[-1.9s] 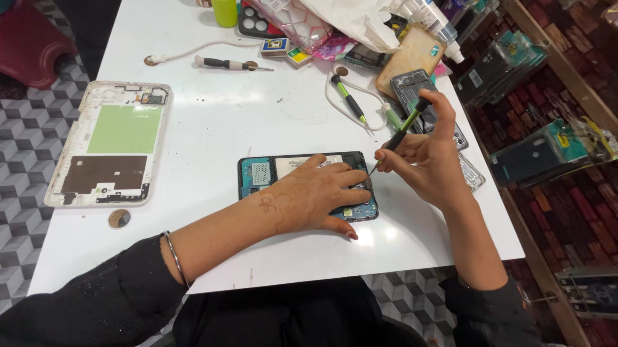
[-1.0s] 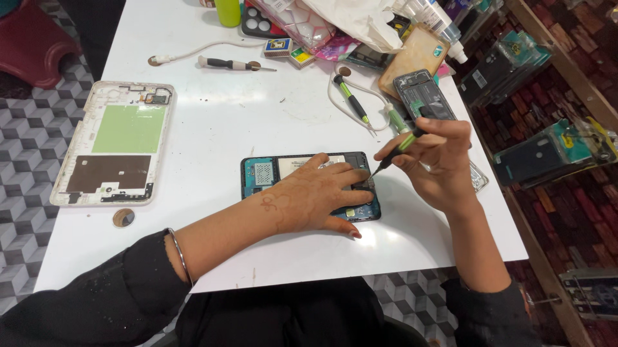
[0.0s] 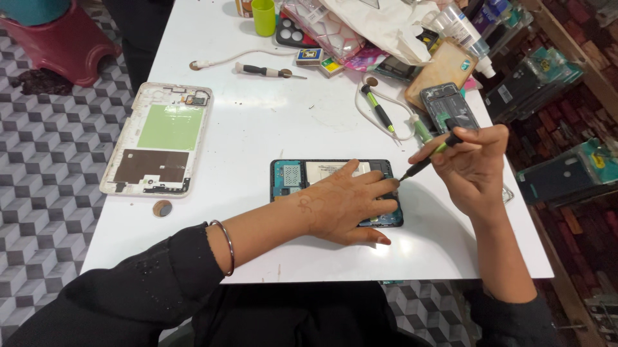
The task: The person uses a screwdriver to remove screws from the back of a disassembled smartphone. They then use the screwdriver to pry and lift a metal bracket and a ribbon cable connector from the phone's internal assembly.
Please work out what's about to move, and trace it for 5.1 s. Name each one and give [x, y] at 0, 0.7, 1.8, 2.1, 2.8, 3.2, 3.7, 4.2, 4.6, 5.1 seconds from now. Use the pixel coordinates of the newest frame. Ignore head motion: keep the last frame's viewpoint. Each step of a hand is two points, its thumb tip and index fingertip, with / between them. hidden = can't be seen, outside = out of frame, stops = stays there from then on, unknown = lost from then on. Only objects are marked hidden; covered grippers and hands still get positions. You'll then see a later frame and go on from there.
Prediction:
left hand: [384, 245]/[382, 212] [384, 263]/[380, 211] [390, 243]/[385, 211] [381, 209]/[387, 200] [223, 103]/[229, 99] [226, 98]/[232, 105] [228, 98]/[234, 107] [218, 92]/[230, 98] [225, 99]/[228, 105] [226, 96]/[224, 106]
right hand: [433, 158]/[460, 136] [448, 156]/[484, 144] [453, 155]/[477, 153] [482, 156]/[486, 158] [445, 157]/[475, 150] [449, 153]/[475, 148] stops

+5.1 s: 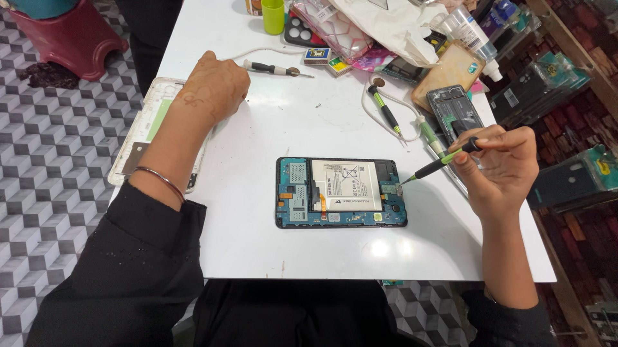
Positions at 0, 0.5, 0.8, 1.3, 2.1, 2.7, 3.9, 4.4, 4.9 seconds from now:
green and black precision screwdriver: [438, 164] [438, 164] [439, 164] [437, 162] [443, 165] [438, 161] [454, 153] [453, 157] [415, 187]
left hand: [233, 92]/[231, 103] [230, 94]/[229, 104] [231, 90]/[228, 99] [259, 93]/[262, 86] [365, 185]/[353, 177] [364, 195]/[353, 182] [367, 188]/[361, 181] [389, 189]/[382, 187] [396, 187]/[390, 191]
right hand: [457, 153]/[485, 150] [457, 152]/[485, 149] [457, 152]/[486, 149] [454, 153]/[485, 150] [448, 160]/[483, 151] [447, 158]/[482, 146] [472, 137]/[503, 130] [426, 171]/[435, 132] [396, 194]/[400, 183]

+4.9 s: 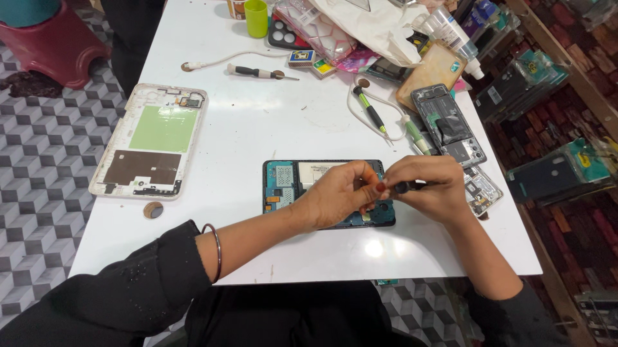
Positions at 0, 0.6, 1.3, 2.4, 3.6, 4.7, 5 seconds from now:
green and black precision screwdriver: [402, 187] [394, 178] [401, 167] [412, 180] [469, 147] [435, 149] [433, 146]
left hand: [384, 188]/[379, 192] [381, 182]/[374, 183] [371, 223]/[382, 201] [371, 224]/[380, 200] [372, 224]/[381, 201] [368, 232]/[381, 202] [367, 234]/[381, 203]
right hand: [384, 195]/[388, 184] [381, 181]/[383, 176] [395, 176]/[392, 165] [395, 194]/[391, 186] [492, 134]/[462, 137] [448, 130]/[445, 124] [436, 144]/[457, 121]

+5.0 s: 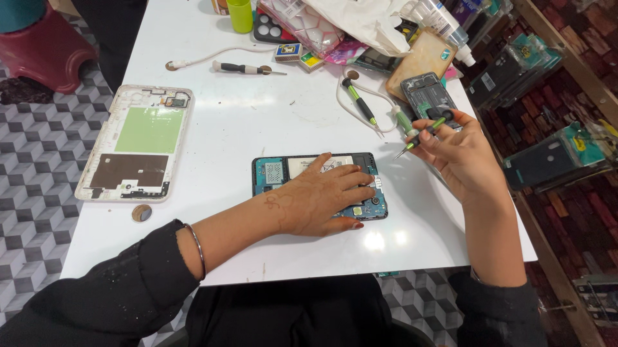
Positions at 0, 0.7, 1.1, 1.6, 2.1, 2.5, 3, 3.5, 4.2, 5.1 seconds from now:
green and black precision screwdriver: [423, 136] [420, 129] [409, 141] [403, 141] [410, 162] [413, 163] [412, 168] [410, 163] stops
right hand: [426, 134]/[447, 110] [404, 152]/[449, 89] [395, 162]/[430, 102] [392, 164]/[419, 104] [422, 152]/[439, 135] [415, 165]/[451, 140] [424, 167]/[450, 156] [423, 150]/[442, 142] [422, 141]/[443, 131] [424, 153]/[445, 141]

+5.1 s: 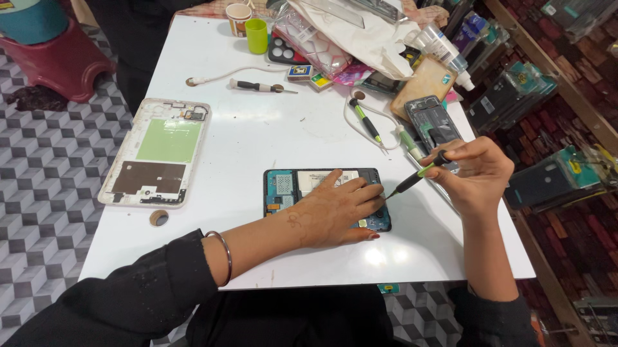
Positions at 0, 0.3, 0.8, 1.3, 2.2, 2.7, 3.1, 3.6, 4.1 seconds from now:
right hand: [429, 168]/[450, 158] [438, 169]/[450, 163] [427, 175]/[454, 153] [428, 178]/[451, 167] [428, 173]/[450, 163] [427, 173]/[450, 161] [426, 182]/[453, 164] [431, 179]/[455, 168] [427, 161]/[448, 144]

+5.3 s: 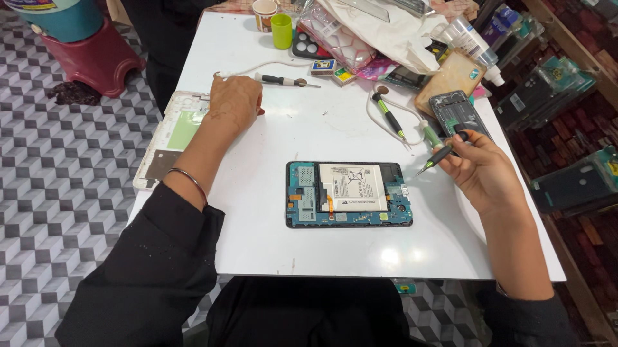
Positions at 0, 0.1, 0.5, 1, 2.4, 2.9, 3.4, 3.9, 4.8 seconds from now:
green and black precision screwdriver: [440, 155] [441, 155] [441, 159] [440, 164] [465, 157] [455, 144] [424, 154] [392, 149] [359, 130]
left hand: [258, 110]/[254, 110] [258, 110]/[254, 106] [252, 104]/[254, 106] [253, 106]/[257, 111] [290, 101]/[281, 101] [319, 128]/[311, 121] [326, 138]/[317, 131] [331, 135]/[322, 134] [329, 135]/[318, 129]
right hand: [460, 137]/[456, 131] [461, 137]/[457, 131] [460, 140]/[457, 132] [459, 142]/[458, 133] [473, 133]/[461, 138] [464, 138]/[454, 137] [419, 170]/[448, 117] [388, 171]/[398, 115] [353, 144]/[348, 103]

